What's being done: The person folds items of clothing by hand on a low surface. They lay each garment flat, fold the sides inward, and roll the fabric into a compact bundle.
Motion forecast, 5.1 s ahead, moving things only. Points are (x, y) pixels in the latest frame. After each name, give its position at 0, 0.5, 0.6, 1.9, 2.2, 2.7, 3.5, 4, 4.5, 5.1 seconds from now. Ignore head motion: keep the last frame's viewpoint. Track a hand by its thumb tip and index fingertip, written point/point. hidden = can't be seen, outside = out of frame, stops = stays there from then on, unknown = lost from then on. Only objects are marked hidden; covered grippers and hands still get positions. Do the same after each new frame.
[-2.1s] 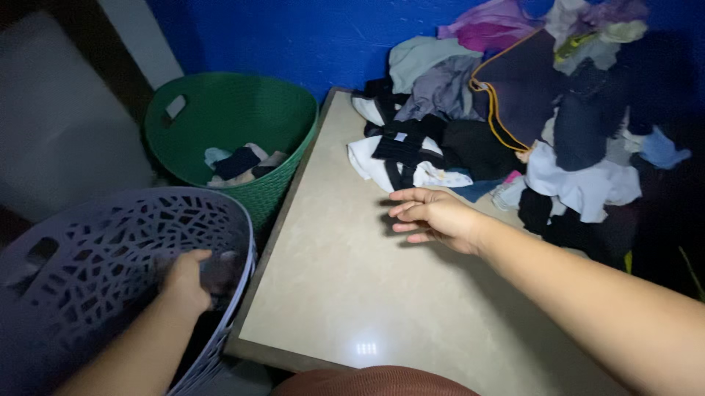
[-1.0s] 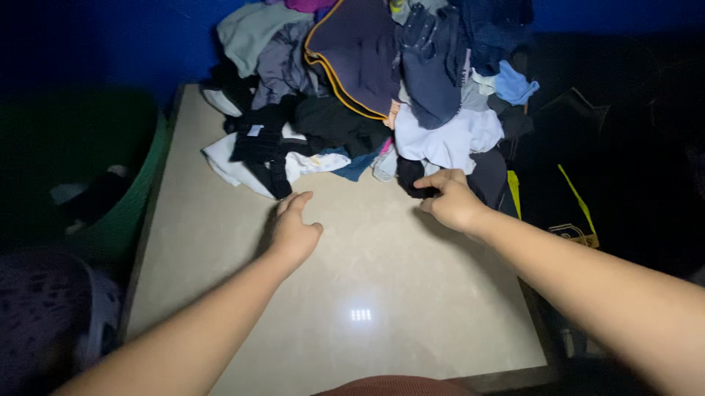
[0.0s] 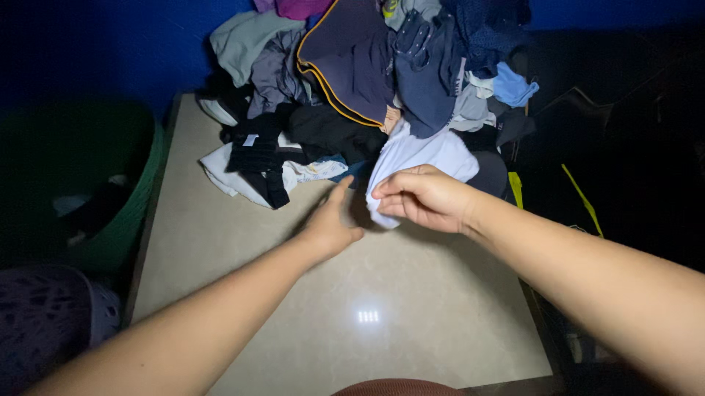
white underwear with pink roses: (421, 163) (372, 230) (362, 220) (396, 198) (381, 218) (368, 209) (373, 247) (365, 232) (345, 249) (327, 261)
navy blue bra: (426, 77) (426, 77) (426, 77) (426, 77) (426, 77) (426, 77) (426, 77) (426, 77) (426, 77) (374, 202)
left hand: (361, 236)/(347, 175) (373, 205)/(384, 193) (352, 187)/(367, 186) (357, 252)/(344, 199) (348, 201)/(352, 202) (297, 157)/(309, 161) (276, 215)/(285, 202) (280, 200)/(308, 151) (285, 206)/(313, 161) (270, 241)/(299, 201)
right hand: (388, 184)/(380, 190) (377, 241)/(360, 241) (383, 207)/(369, 211) (462, 113)/(406, 107) (476, 130)/(427, 136) (458, 166)/(449, 159) (436, 246)/(429, 243) (408, 280)/(415, 250) (415, 195)/(403, 176) (404, 241)/(378, 166)

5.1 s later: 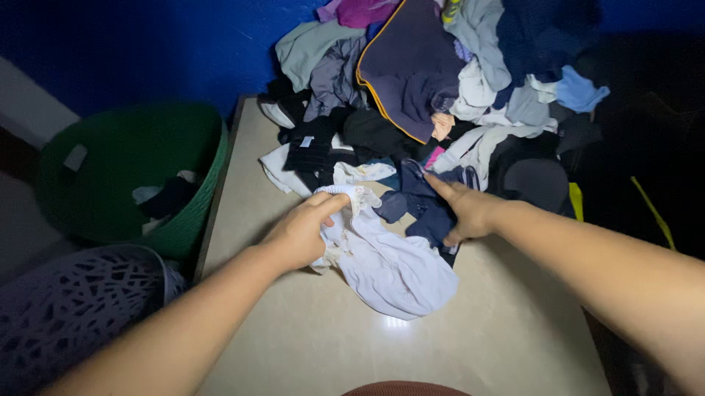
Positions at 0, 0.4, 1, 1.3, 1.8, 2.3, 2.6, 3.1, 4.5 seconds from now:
white underwear with pink roses: (383, 259) (378, 260) (363, 262) (365, 254) (385, 227) (381, 254) (376, 261) (377, 259) (361, 199)
navy blue bra: (424, 205) (417, 212) (307, 128) (272, 154) stops
black padded bra: (529, 183) (529, 183) (529, 183) (529, 183) (529, 183) (530, 195) (514, 191) (500, 184) (516, 191)
light gray bra: (476, 148) (476, 148) (476, 148) (476, 148) (476, 148) (476, 148) (476, 148) (456, 161) (462, 171)
left hand: (319, 239)/(349, 201) (306, 239)/(338, 207) (278, 237)/(315, 205) (312, 214)/(339, 180) (324, 202)/(333, 190) (367, 218)/(364, 211) (376, 213)/(377, 207) (387, 201)/(382, 203) (253, 161)/(267, 148)
right hand: (449, 247)/(425, 170) (448, 230)/(433, 198) (346, 113)/(347, 95) (342, 211)/(324, 158) (441, 175)/(435, 173) (484, 237)/(482, 202) (464, 235)/(446, 200) (426, 228)/(427, 203) (475, 146)/(468, 143)

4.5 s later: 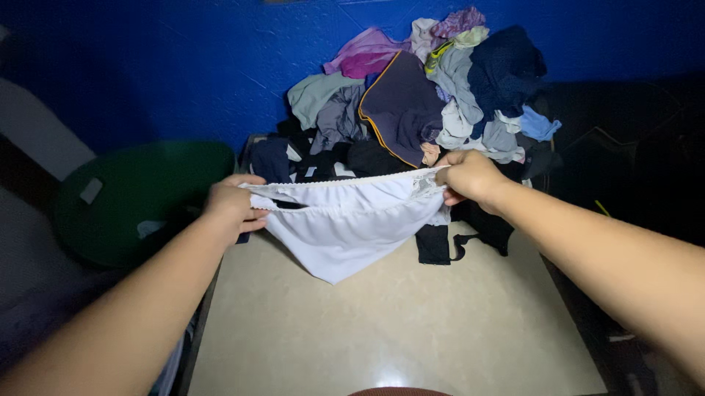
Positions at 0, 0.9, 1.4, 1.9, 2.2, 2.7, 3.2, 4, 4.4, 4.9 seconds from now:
white underwear with pink roses: (344, 225) (312, 178) (346, 294) (351, 325) (347, 333) (352, 336) (359, 322) (360, 310) (360, 311) (358, 302)
left hand: (250, 192)/(262, 182) (199, 147)/(201, 139) (272, 337)/(246, 336) (309, 263)/(314, 259) (316, 272)/(347, 262) (327, 291)/(330, 281) (313, 256)/(314, 248) (348, 251)/(351, 239) (336, 256)/(332, 239) (333, 320)/(336, 279)
right hand: (438, 180)/(433, 178) (435, 145)/(429, 135) (455, 296)/(439, 287) (409, 267)/(402, 267) (393, 279)/(385, 272) (400, 280)/(390, 279) (435, 282)/(427, 272) (362, 246)/(354, 235) (374, 261)/(369, 245) (412, 300)/(395, 273)

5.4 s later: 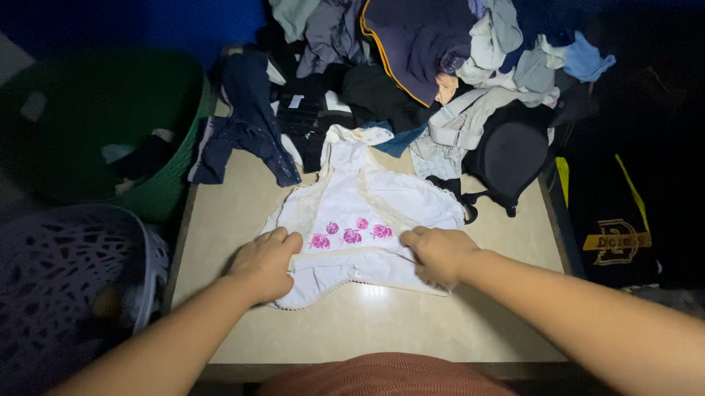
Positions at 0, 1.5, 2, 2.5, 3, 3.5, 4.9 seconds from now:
white underwear with pink roses: (355, 231) (358, 230) (363, 234) (363, 235) (364, 234) (364, 234) (361, 248)
left hand: (283, 275)/(294, 254) (301, 301)/(312, 279) (298, 303)/(296, 300) (301, 307)/(311, 298) (273, 308)/(294, 293) (276, 257)/(275, 233) (300, 235)/(294, 202)
right hand: (421, 271)/(405, 245) (438, 284)/(421, 271) (450, 289)/(434, 281) (422, 301)/(405, 281) (457, 296)/(421, 274) (452, 251)/(448, 239) (457, 208)/(458, 192)

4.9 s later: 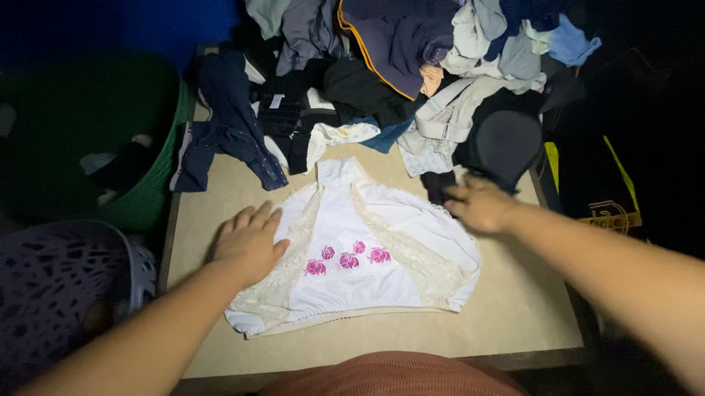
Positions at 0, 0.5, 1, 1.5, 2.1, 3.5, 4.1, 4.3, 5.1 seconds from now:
white underwear with pink roses: (350, 253) (340, 254) (346, 241) (345, 240) (345, 235) (344, 243) (344, 234) stops
left hand: (286, 244)/(278, 209) (303, 270)/(303, 257) (292, 322)/(297, 303) (252, 321)/(280, 300) (251, 299)/(259, 289) (284, 339)/(290, 310) (269, 291)/(274, 287) (266, 284)/(270, 275) (268, 288)/(279, 286)
right hand: (447, 204)/(448, 187) (452, 224)/(445, 206) (420, 304)/(412, 290) (458, 289)/(437, 280) (453, 267)/(447, 264) (429, 283)/(423, 272) (438, 259)/(436, 256) (440, 257)/(441, 255) (435, 277)/(425, 270)

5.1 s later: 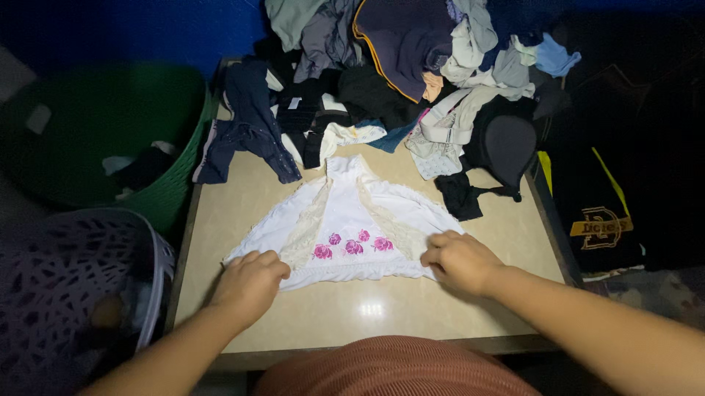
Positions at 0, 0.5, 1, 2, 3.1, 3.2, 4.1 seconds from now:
left hand: (276, 278)/(286, 278) (268, 289)/(286, 277) (265, 268)/(271, 267) (276, 294)/(281, 277) (267, 260)/(266, 254) (267, 261)/(266, 254) (339, 268)/(341, 255)
right hand: (434, 269)/(424, 264) (435, 280)/(428, 268) (442, 257)/(440, 252) (433, 271)/(429, 259) (438, 242)/(436, 239) (437, 239)/(435, 239) (423, 245)/(426, 241)

